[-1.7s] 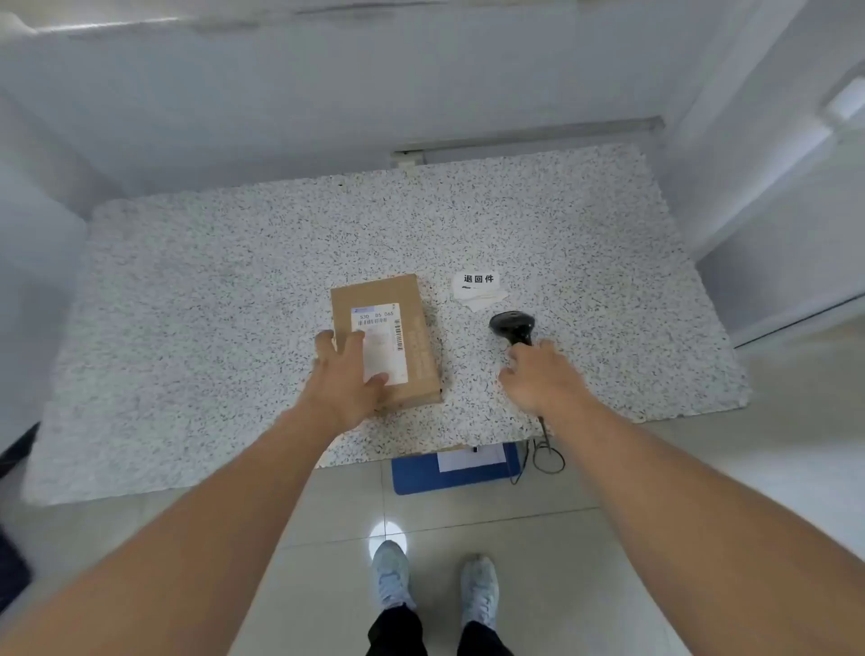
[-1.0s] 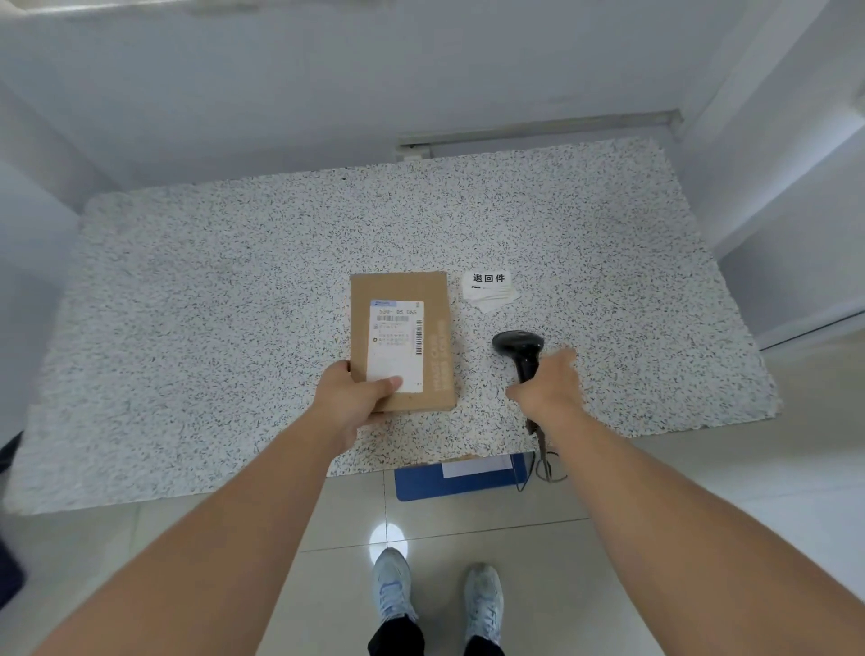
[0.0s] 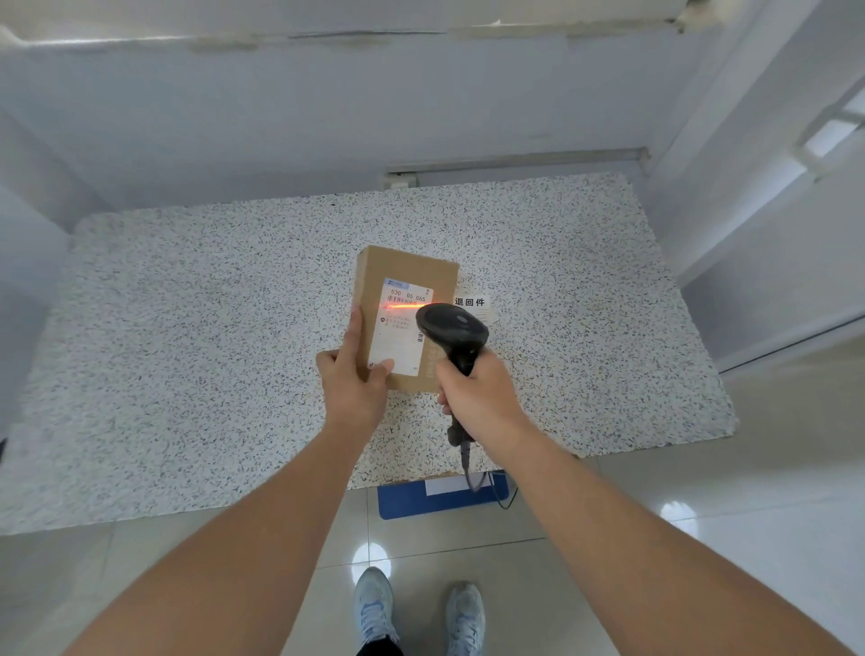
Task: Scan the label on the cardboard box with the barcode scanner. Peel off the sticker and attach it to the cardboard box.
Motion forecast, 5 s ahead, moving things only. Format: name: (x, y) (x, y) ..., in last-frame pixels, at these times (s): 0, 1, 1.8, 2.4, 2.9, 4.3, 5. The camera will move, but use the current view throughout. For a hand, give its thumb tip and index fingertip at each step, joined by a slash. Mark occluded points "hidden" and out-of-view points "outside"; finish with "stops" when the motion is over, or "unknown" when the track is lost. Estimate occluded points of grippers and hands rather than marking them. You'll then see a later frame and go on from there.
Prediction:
brown cardboard box: (404, 319) (386, 320) (389, 328) (381, 331) (383, 338) stops
black barcode scanner: (457, 338) (484, 341) (513, 366) (510, 370) hidden (510, 376) (510, 376)
white sticker with black characters: (470, 302) (470, 302) (470, 302) (470, 302) (470, 302) (470, 275) (459, 214)
left hand: (383, 360)/(349, 306) (375, 359)/(332, 312) (378, 363)/(336, 320) (369, 365)/(327, 327) (399, 324)/(391, 285) (448, 271)/(442, 260) (418, 211)/(420, 221)
right hand: (439, 359)/(439, 369) (479, 363)/(498, 349) (500, 379)/(523, 381) (488, 382)/(526, 379) (496, 322)/(503, 316) (495, 275)/(487, 278) (454, 213)/(485, 181)

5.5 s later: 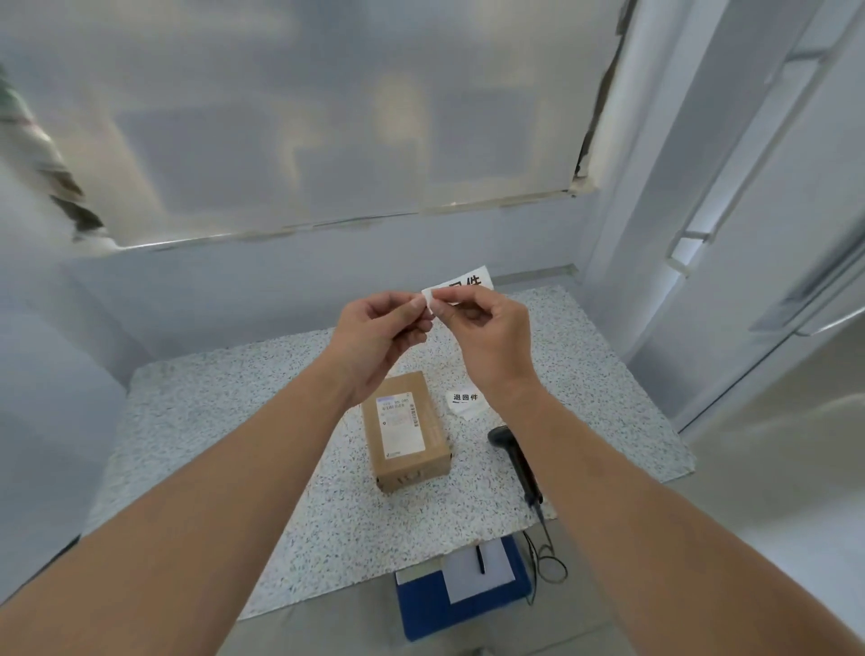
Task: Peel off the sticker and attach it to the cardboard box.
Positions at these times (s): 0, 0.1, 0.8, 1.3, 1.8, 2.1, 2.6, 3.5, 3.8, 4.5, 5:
white sticker with black characters: (461, 283) (459, 278) (458, 273) (475, 270) (494, 265) (486, 272) (476, 280) (492, 327) (493, 336) (434, 387) (418, 386)
translucent sticker backing paper: hidden hidden hidden hidden hidden hidden hidden (442, 341) (409, 369) hidden hidden
left hand: (420, 307)/(428, 310) (420, 310)/(427, 309) (420, 296)/(426, 299) (438, 296)/(441, 297) (457, 289)/(460, 293) (456, 282)/(461, 285) (458, 291)/(462, 298) (415, 348)/(413, 359) (397, 372)/(395, 383) (341, 442)/(344, 452) (396, 386)/(397, 395)
right hand: (436, 304)/(438, 297) (435, 303)/(437, 295) (431, 299)/(432, 287) (451, 295)/(451, 283) (469, 291)/(468, 279) (470, 287)/(475, 281) (468, 293)/(469, 294) (504, 329)/(499, 336) (494, 341)/(492, 350) (435, 388)/(442, 392) (421, 392)/(427, 397)

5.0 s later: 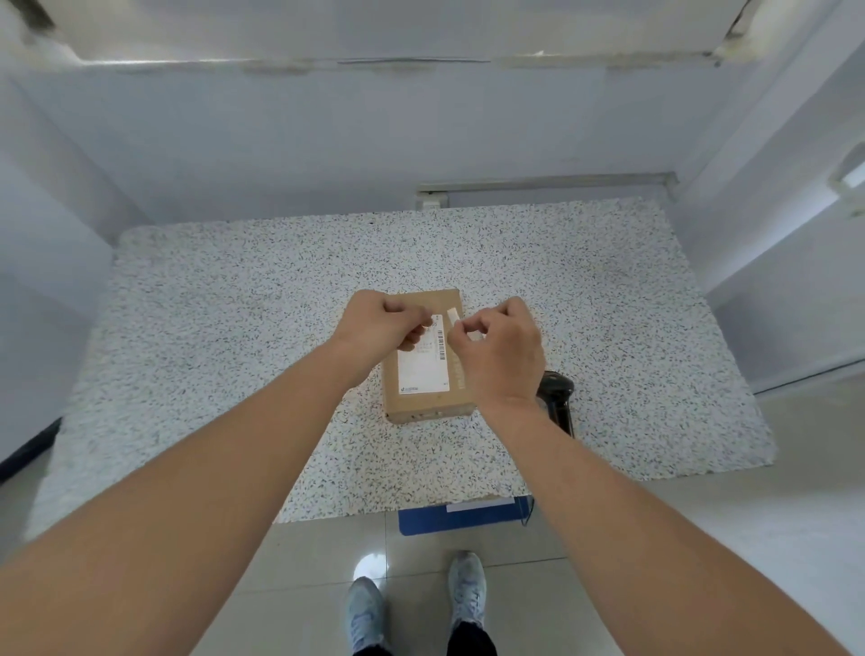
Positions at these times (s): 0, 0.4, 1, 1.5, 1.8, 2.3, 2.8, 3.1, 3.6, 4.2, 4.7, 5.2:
white sticker with black characters: (454, 318) (452, 306) (439, 306) (420, 296) stops
left hand: (425, 313)/(425, 325) (435, 319)/(434, 327) (414, 306)/(411, 316) (392, 286)/(391, 295) (393, 292)/(393, 303) (392, 290)/(392, 301) (398, 296)/(392, 302) (396, 295)/(387, 300) (395, 298)/(387, 304) (398, 309)/(393, 302) (397, 329)/(390, 305) (402, 374)/(386, 333)
right hand: (457, 327)/(464, 335) (448, 328)/(456, 338) (467, 296)/(465, 304) (445, 284)/(445, 295) (442, 291)/(446, 298) (440, 291)/(443, 295) (439, 293)/(446, 298) (438, 294)/(444, 298) (442, 321)/(431, 300) (428, 309)/(435, 292) (439, 323)/(448, 309) (437, 367)/(448, 333)

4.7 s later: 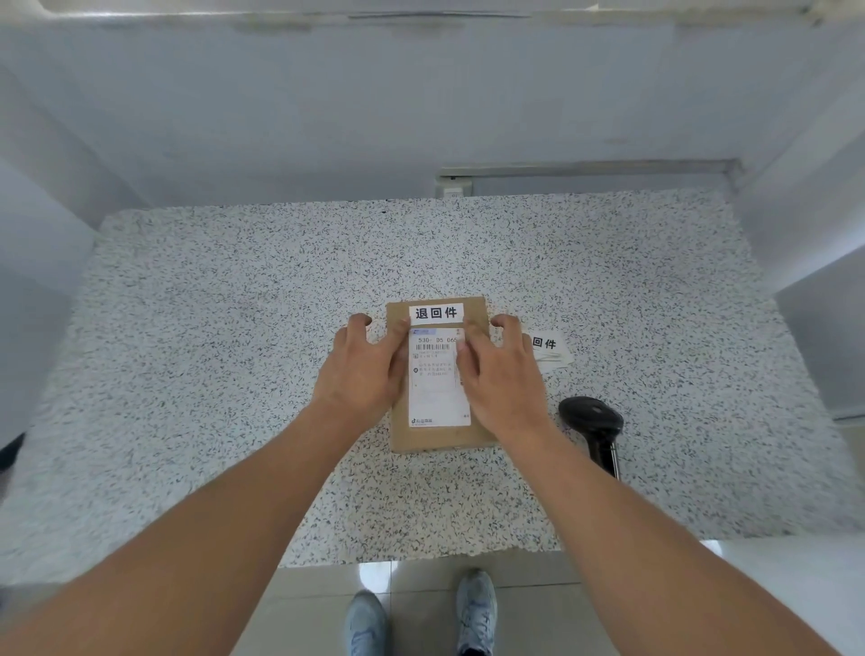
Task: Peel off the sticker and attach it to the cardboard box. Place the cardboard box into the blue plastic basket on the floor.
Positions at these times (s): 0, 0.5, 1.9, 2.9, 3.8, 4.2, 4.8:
brown cardboard box: (439, 375) (438, 373) (399, 293) hidden hidden hidden hidden
white sticker with black characters: (437, 314) (437, 314) (392, 189) hidden hidden hidden hidden
left hand: (409, 348)/(401, 315) (413, 406)/(396, 351) (345, 371)/(329, 270) unknown
right hand: (461, 341)/(472, 321) (457, 396)/(471, 352) (394, 388)/(467, 300) unknown

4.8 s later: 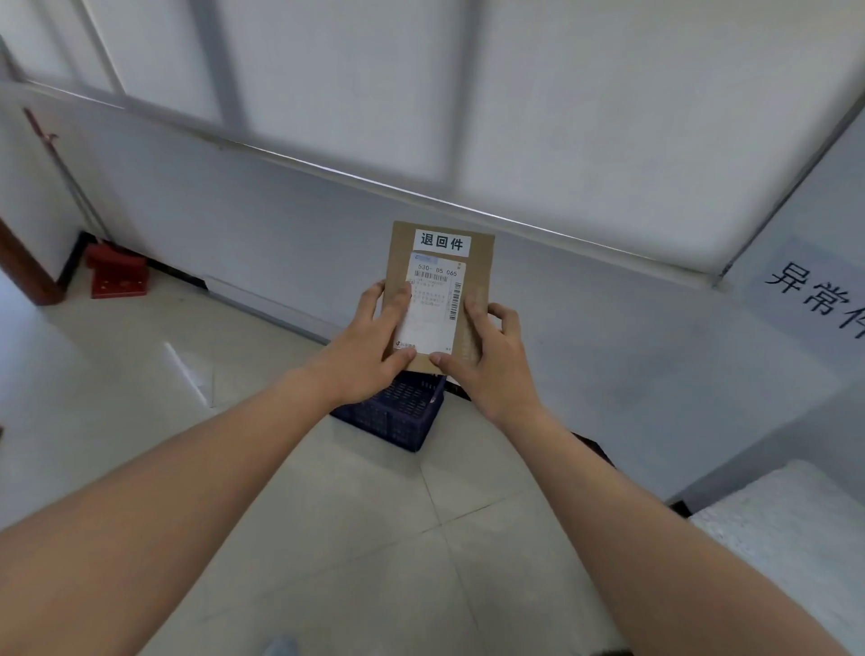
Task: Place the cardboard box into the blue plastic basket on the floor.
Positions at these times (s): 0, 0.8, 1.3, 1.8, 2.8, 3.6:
brown cardboard box: (437, 298) (351, 268) (361, 267) (361, 270) (370, 342) (369, 373)
white sticker with black characters: (442, 243) (361, 236) (369, 241) (373, 250) (378, 326) (376, 358)
left hand: (413, 347)/(409, 283) (332, 292)/(336, 257) (345, 282)/(348, 256) (344, 281)/(353, 259) (357, 351)/(365, 333) (359, 379)/(364, 363)
right hand: (437, 354)/(471, 295) (344, 295)/(379, 268) (355, 287)/(384, 268) (352, 284)/(382, 274) (368, 357)/(384, 345) (368, 386)/(378, 373)

